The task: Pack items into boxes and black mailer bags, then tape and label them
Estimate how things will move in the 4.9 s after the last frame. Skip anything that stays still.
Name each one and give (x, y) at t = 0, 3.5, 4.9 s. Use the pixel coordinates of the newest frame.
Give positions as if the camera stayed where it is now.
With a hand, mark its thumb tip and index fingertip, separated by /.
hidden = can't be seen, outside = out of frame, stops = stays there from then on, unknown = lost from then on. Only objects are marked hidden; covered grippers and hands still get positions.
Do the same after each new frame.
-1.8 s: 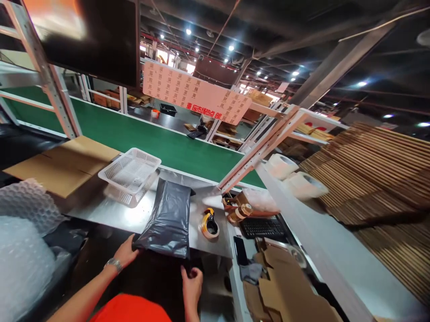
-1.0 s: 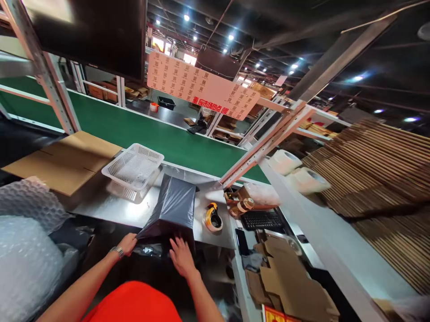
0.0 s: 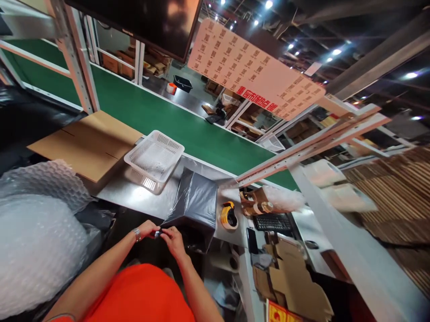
left hand: (164, 226)/(155, 232) (141, 237)/(150, 224) (178, 206)/(171, 214)
right hand: (162, 234)/(161, 231) outside (218, 223)/(216, 231)

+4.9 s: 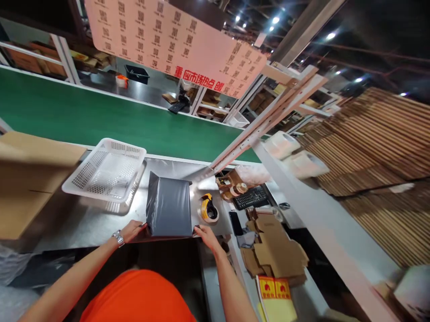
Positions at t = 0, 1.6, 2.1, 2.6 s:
black mailer bag package: (169, 207) (170, 208) (186, 194) (182, 193)
right hand: (194, 226)/(194, 234) (189, 181)/(186, 185) unknown

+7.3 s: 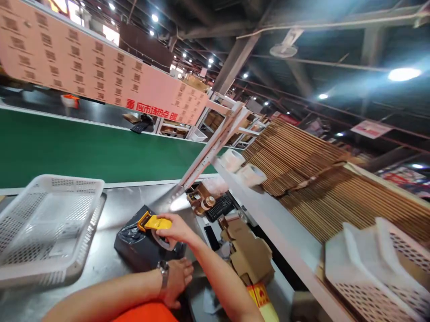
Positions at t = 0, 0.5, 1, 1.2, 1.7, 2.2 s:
black mailer bag package: (146, 245) (151, 239) (160, 235) (167, 229) (171, 218) (165, 222)
yellow tape dispenser with roll: (157, 228) (210, 278) (197, 270) (199, 259) (196, 237) (201, 263)
left hand: (180, 312)/(194, 285) (156, 279)/(172, 264) (141, 232)/(141, 210) (160, 209)/(154, 194) (173, 220)/(172, 204) (192, 225)/(192, 214)
right hand: (158, 234)/(156, 219) (212, 288)/(206, 267) (200, 279)/(198, 264) (207, 259)/(202, 252) (201, 230)/(201, 236) (207, 253)/(202, 256)

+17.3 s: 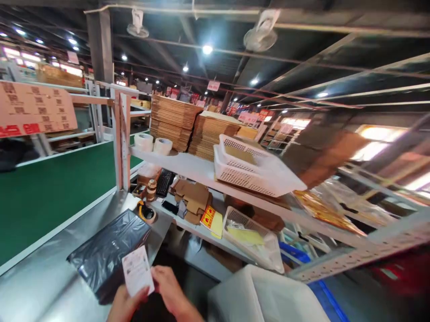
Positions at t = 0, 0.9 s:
white shipping label: (138, 272) (190, 244)
left hand: (156, 276)/(150, 288) (202, 247)/(198, 255)
right hand: (149, 268)/(148, 282) (208, 246)/(202, 252)

